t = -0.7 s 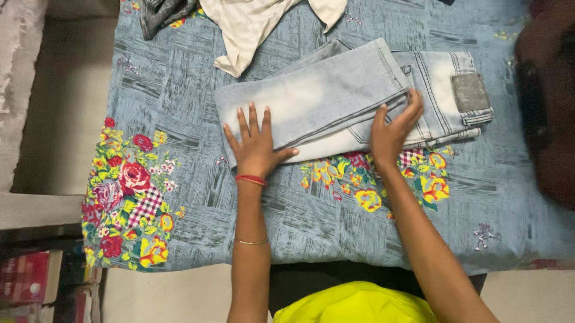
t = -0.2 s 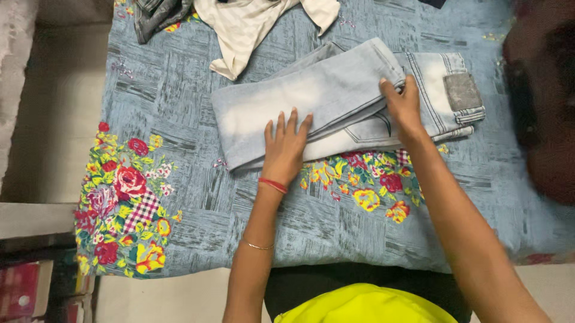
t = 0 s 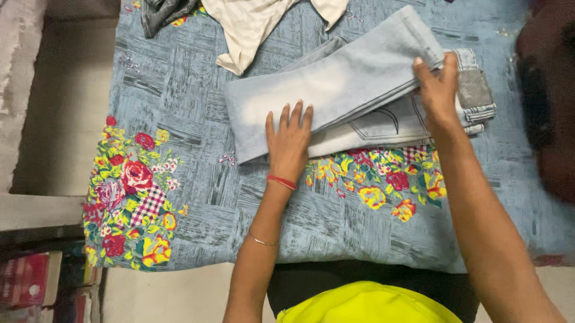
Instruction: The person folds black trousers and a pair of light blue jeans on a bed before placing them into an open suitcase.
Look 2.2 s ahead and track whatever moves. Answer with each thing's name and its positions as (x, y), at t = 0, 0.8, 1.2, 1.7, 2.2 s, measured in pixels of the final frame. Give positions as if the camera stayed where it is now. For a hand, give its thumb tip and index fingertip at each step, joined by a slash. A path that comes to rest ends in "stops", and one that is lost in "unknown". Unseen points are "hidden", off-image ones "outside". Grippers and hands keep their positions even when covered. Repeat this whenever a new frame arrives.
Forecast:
light blue jeans: (355, 94) (366, 92) (367, 84) stops
left hand: (295, 136)/(309, 106) (260, 148)/(257, 112) (297, 123)/(265, 86) (312, 89)/(294, 62) (283, 110)/(248, 91)
right hand: (417, 62)/(428, 55) (459, 86)/(492, 78) (427, 83)/(455, 58) (414, 72)/(429, 44) (420, 75)/(433, 50)

